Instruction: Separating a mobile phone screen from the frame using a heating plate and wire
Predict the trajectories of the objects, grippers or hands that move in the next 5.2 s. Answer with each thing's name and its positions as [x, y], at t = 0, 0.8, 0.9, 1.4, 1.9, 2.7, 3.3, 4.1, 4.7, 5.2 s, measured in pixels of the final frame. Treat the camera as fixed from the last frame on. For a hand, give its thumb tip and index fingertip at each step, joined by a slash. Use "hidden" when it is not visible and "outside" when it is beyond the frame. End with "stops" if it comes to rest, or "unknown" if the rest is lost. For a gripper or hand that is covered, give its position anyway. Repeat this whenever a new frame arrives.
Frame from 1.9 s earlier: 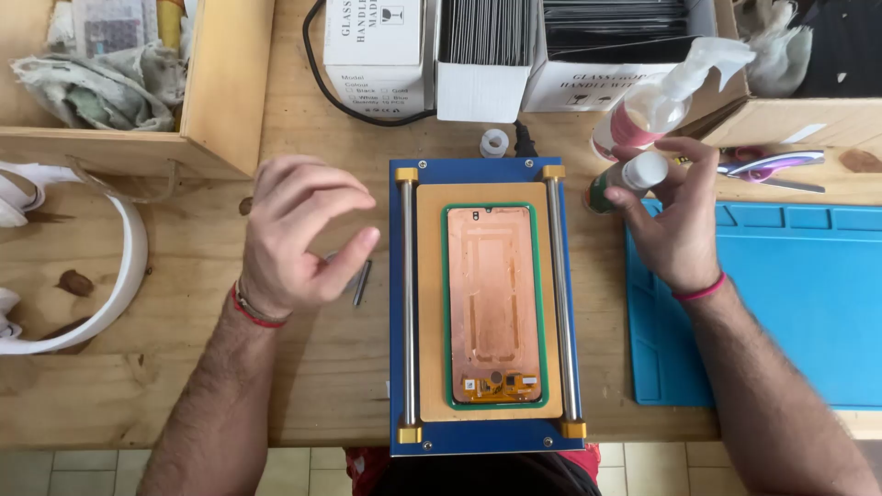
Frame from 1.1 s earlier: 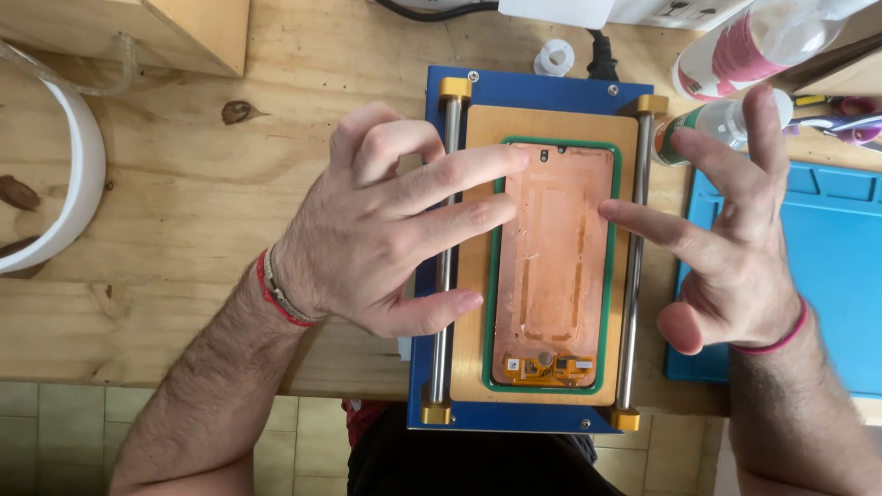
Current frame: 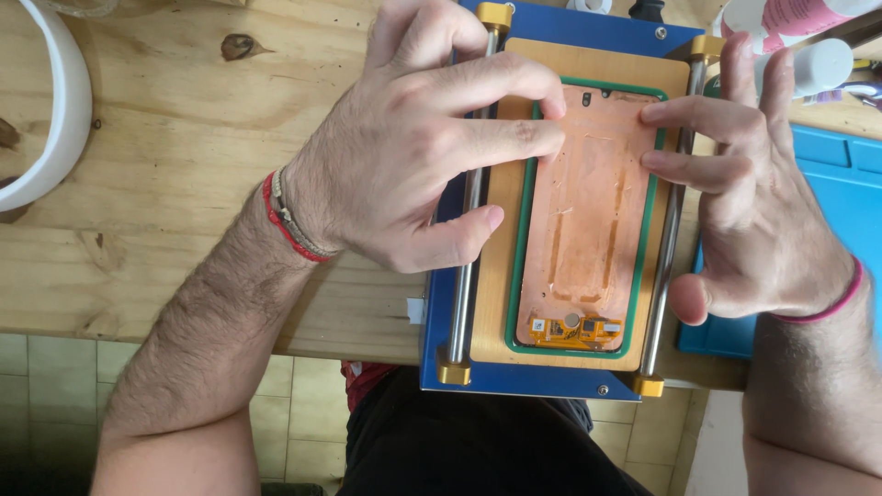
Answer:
left hand: [506, 213]/[544, 151] [538, 160]/[573, 90] [536, 195]/[569, 151] [596, 286]/[583, 221] [536, 273]/[584, 239] [520, 235]/[241, 304] outside/[283, 16] [385, 10]/[355, 24] stops
right hand: [692, 318]/[655, 158] [846, 389]/[645, 216] [805, 398]/[638, 224] [755, 427]/[739, 302] outside outside [669, 154]/[699, 199] [657, 183]/[671, 201] stops

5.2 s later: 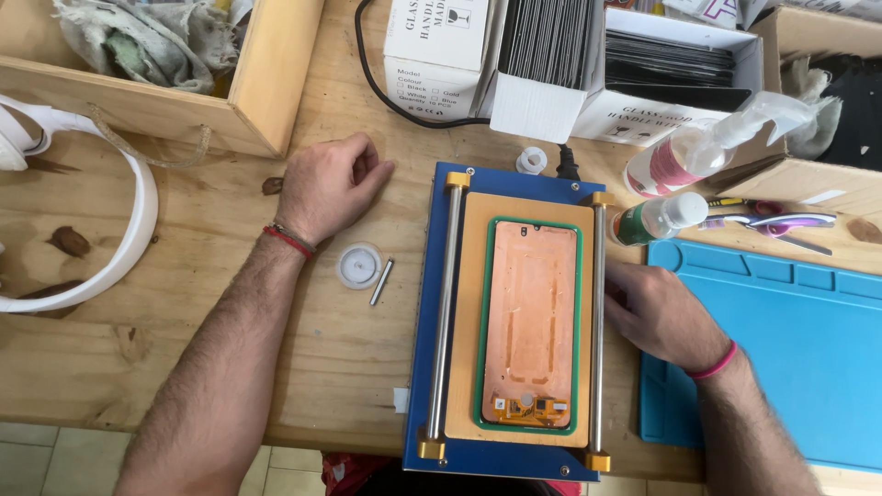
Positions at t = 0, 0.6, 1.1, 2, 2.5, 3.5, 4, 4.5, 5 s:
right hand: [603, 292]/[616, 303] [603, 292]/[616, 303] [643, 273]/[649, 289] [557, 425]/[528, 397] [598, 441]/[561, 417] [554, 449]/[522, 398] [560, 442]/[521, 399] outside/[551, 461] outside/[550, 420]

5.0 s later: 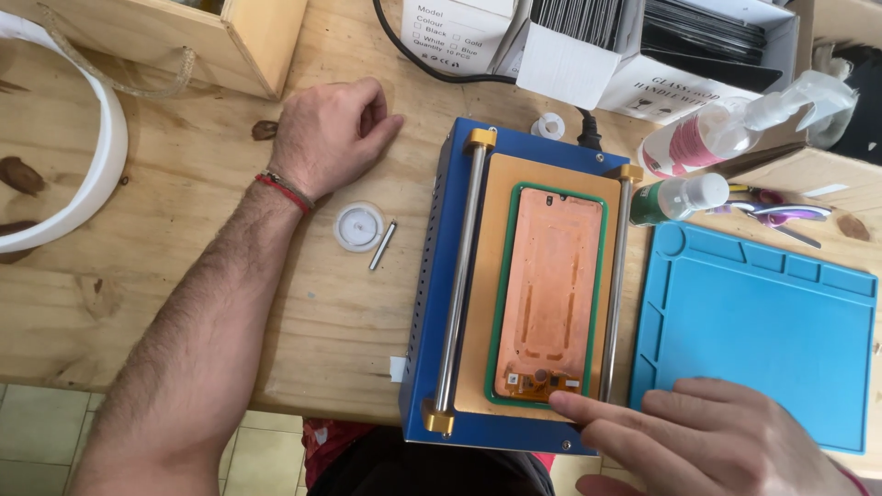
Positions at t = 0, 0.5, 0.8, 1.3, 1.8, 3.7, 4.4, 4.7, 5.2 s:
right hand: [582, 478]/[566, 394] [551, 458]/[561, 399] [544, 449]/[548, 376] [550, 478]/[555, 381] [628, 469]/[612, 450] [848, 344]/[853, 350] [630, 225]/[659, 264] [605, 251]/[618, 261] [605, 252]/[616, 262]

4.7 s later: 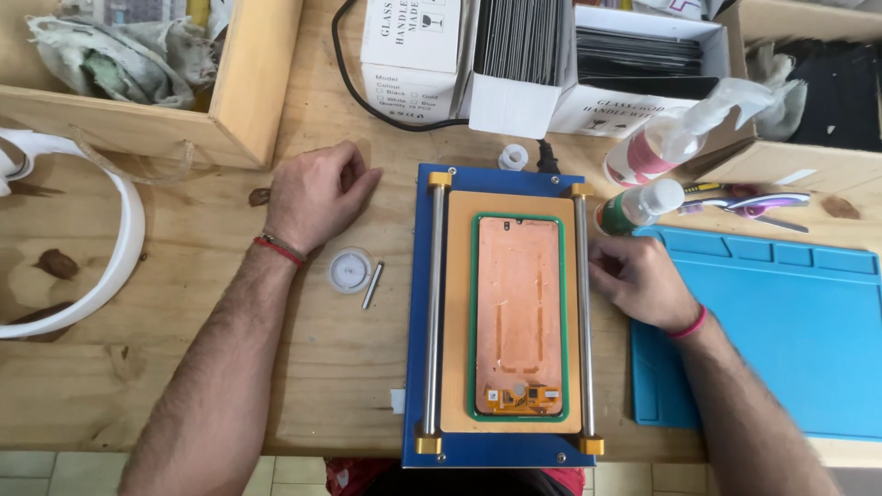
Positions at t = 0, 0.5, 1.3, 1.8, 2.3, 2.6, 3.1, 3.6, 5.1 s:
right hand: [585, 266]/[600, 274] [585, 267]/[598, 275] [584, 268]/[598, 276] [584, 267]/[598, 275] [583, 266]/[600, 276] [646, 445]/[612, 438] [528, 444]/[516, 429] [527, 495]/outside unknown

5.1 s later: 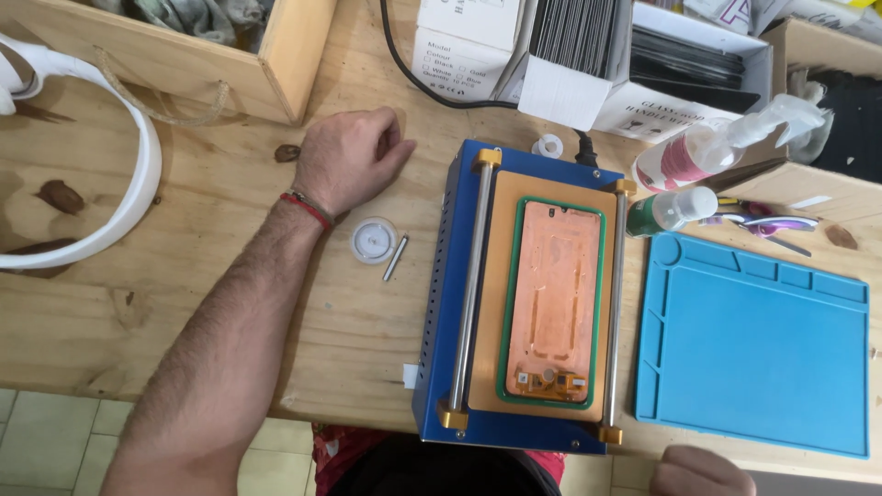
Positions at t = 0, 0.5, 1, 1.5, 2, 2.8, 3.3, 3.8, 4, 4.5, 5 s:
left hand: [411, 144]/[388, 150] [412, 144]/[388, 149] [411, 144]/[389, 149] [412, 144]/[388, 148] [413, 141]/[390, 146] [415, 142]/[392, 149] [414, 146]/[391, 152] [421, 149]/[397, 153] [407, 225]/[403, 178] [410, 241]/[410, 238] [405, 222]/[411, 230]

